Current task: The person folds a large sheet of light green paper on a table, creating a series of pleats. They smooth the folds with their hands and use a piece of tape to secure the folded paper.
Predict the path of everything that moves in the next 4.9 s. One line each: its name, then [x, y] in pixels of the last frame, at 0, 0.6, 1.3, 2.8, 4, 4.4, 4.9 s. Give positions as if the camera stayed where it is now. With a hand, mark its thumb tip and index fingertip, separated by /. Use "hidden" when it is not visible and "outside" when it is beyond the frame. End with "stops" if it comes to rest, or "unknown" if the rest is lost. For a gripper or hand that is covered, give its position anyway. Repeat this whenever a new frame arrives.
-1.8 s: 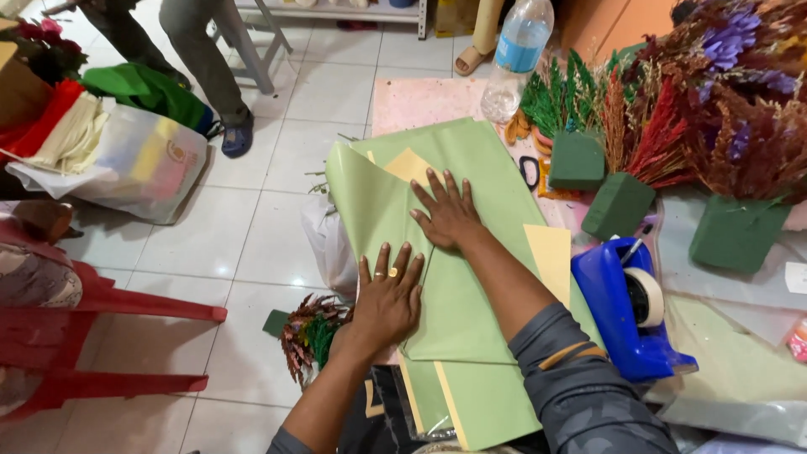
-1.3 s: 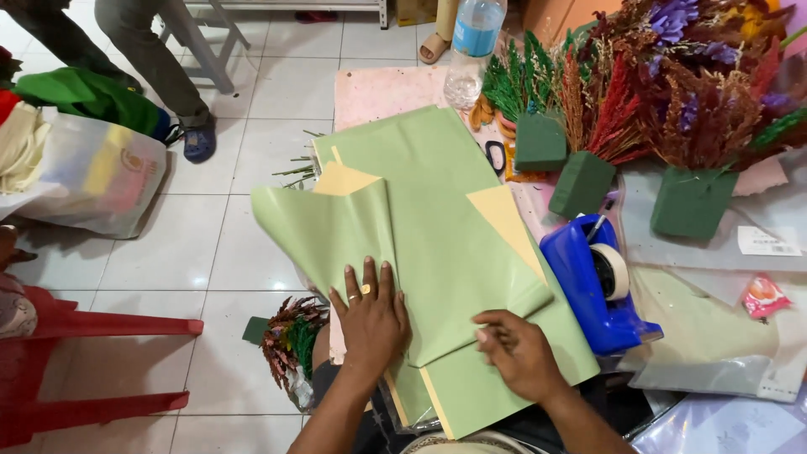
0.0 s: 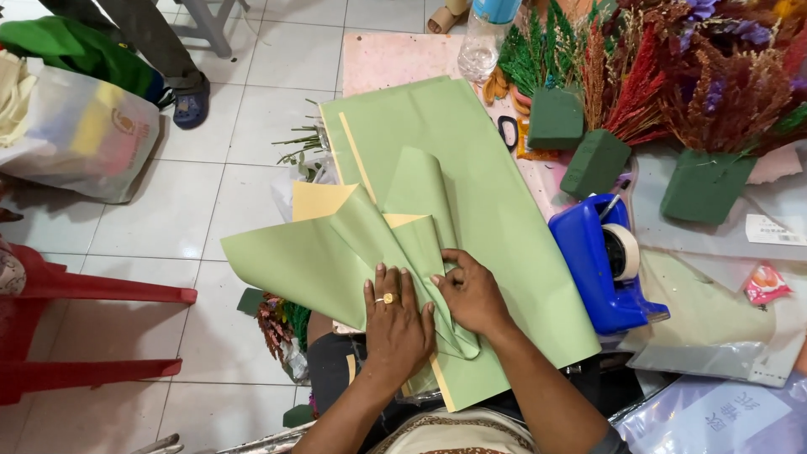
light green paper sheet with yellow back: [376, 256] [407, 258] [408, 253] [380, 251] [417, 256] [435, 255] [432, 252]
left hand: [431, 303]/[405, 269] [430, 305]/[415, 267] [451, 313]/[406, 264] [439, 308]/[409, 265] [439, 311]/[417, 268] [444, 317]/[429, 269] [418, 285]/[397, 244]
right hand: [433, 276]/[439, 264] [511, 252]/[525, 239] [501, 255]/[555, 226] [440, 279]/[431, 245] [441, 289]/[441, 254] [440, 294]/[435, 258] [438, 295]/[434, 261]

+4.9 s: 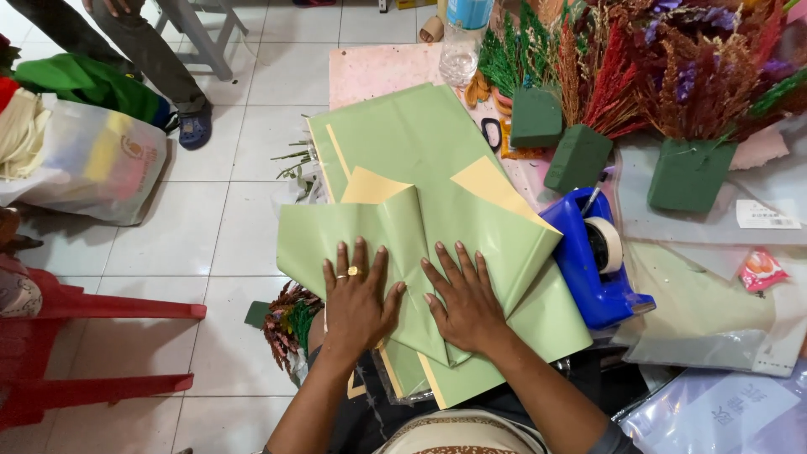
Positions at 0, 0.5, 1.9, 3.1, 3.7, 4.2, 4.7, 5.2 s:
light green paper sheet with yellow back: [419, 255] [424, 255] [433, 255] [432, 255] [430, 257] [429, 256] [433, 252] [443, 250]
left hand: [405, 287]/[384, 248] [405, 284]/[396, 249] [423, 290]/[405, 234] [409, 233]/[383, 189] [395, 239]/[389, 173] [399, 241]/[383, 172] [401, 242]/[376, 178] [403, 241]/[376, 177]
right hand: [426, 296]/[421, 263] [410, 321]/[426, 253] [461, 261]/[483, 252] [463, 252]/[477, 261] [454, 254]/[463, 196] [456, 215]/[466, 207] [462, 215]/[476, 191] [448, 340]/[463, 329]

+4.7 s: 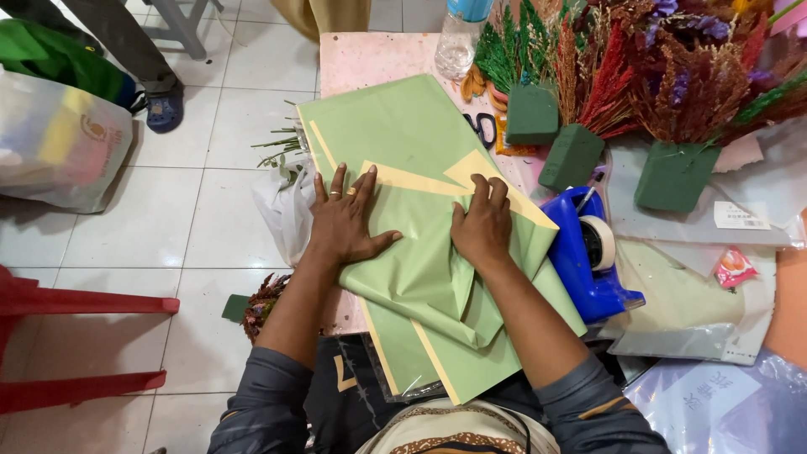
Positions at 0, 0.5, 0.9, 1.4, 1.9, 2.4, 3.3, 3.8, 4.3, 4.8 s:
right hand: [458, 210]/[472, 186] [446, 335]/[461, 323] [470, 352]/[480, 333] [474, 359]/[466, 333] [452, 238]/[450, 209] [464, 172]/[467, 167] [450, 302]/[453, 268] [431, 254]/[456, 214] [424, 277]/[442, 232] [426, 247]/[440, 201]

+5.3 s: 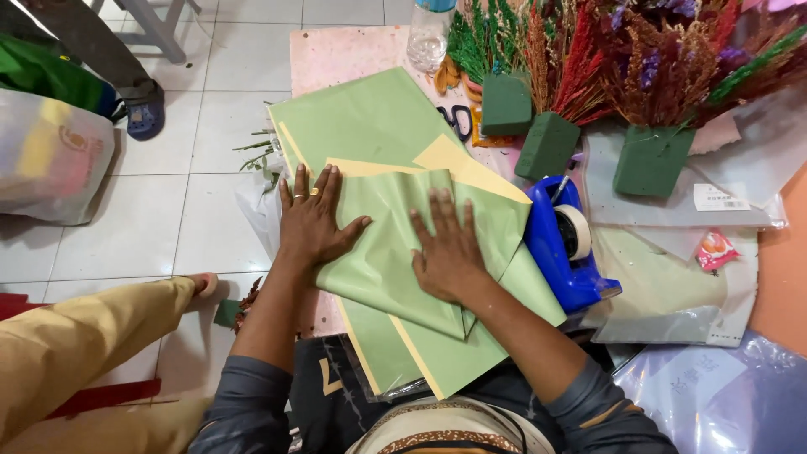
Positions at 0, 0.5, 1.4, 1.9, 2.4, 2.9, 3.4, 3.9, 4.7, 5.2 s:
light green paper sheet with yellow back: [410, 231] [410, 232] [411, 236] [410, 235] [410, 234] [409, 234] [402, 235] [391, 237] stops
left hand: [369, 220]/[336, 172] [379, 240]/[363, 201] [393, 267]/[383, 228] [381, 253]/[371, 225] [386, 261]/[376, 225] [403, 272]/[418, 228] [424, 284]/[445, 252] [437, 295]/[430, 234] [428, 290]/[416, 239] [426, 292]/[417, 236]
right hand: [406, 254]/[413, 211] [405, 263]/[416, 221] [394, 252]/[385, 226] [394, 256]/[378, 237] [382, 263]/[380, 230] [492, 265]/[530, 234] [477, 257]/[511, 224] [422, 281]/[437, 232] [418, 281]/[422, 237] [412, 294]/[421, 239]

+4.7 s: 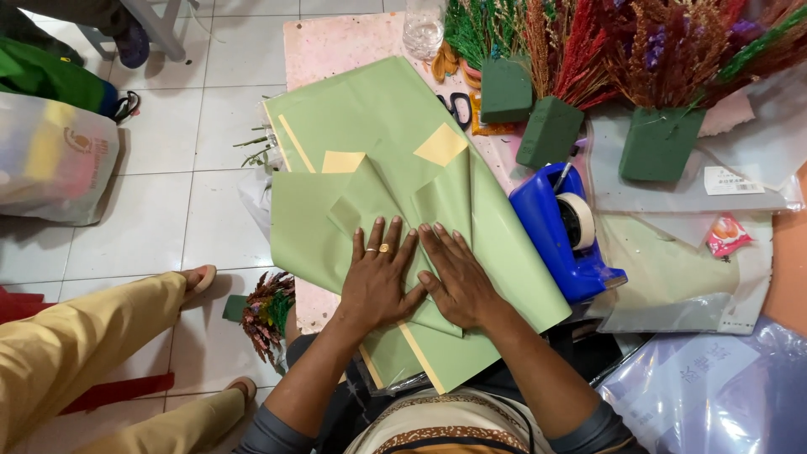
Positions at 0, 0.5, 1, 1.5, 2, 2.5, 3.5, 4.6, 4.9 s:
left hand: [428, 283]/[415, 232] [426, 286]/[416, 229] [433, 283]/[424, 235] [432, 285]/[418, 242] [406, 273]/[380, 232] [356, 225]/[345, 186] [326, 192]/[308, 153] [404, 246]/[398, 212] [419, 258]/[410, 221]
right hand: [417, 275]/[420, 230] [412, 288]/[420, 232] [415, 269]/[414, 218] [383, 247]/[363, 211] [380, 248]/[368, 203] [384, 252]/[361, 219] [382, 250]/[366, 196] [430, 190]/[418, 168] [416, 215]/[410, 206]

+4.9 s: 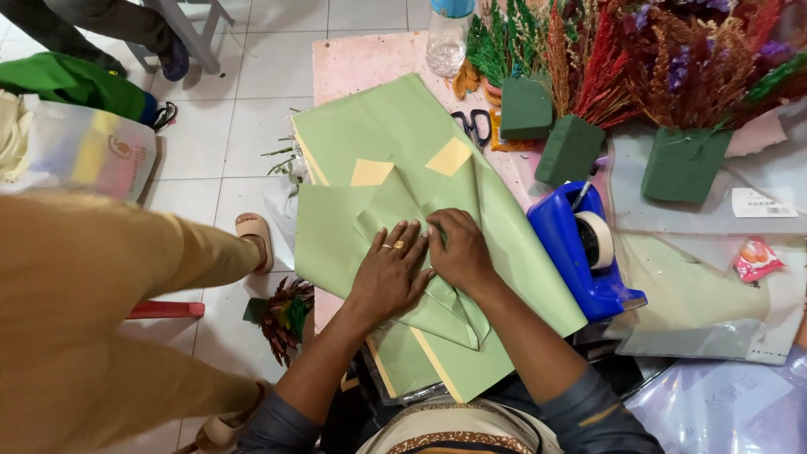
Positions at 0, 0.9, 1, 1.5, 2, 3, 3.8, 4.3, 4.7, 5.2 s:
piece of clear tape: hidden hidden hidden hidden hidden hidden hidden hidden [611, 267] [635, 318]
left hand: [436, 272]/[428, 235] [433, 274]/[426, 232] [434, 274]/[424, 233] [432, 272]/[419, 234] [432, 273]/[417, 235] [440, 284]/[420, 224] [441, 286]/[422, 224] stops
right hand: [433, 229]/[428, 220] [425, 272]/[429, 236] [421, 278]/[429, 236] [423, 271]/[423, 234] [416, 302]/[423, 248] [430, 358]/[436, 298] [467, 370]/[467, 323] [535, 353]/[536, 316] [615, 274]/[616, 280] [636, 325]/[624, 335]

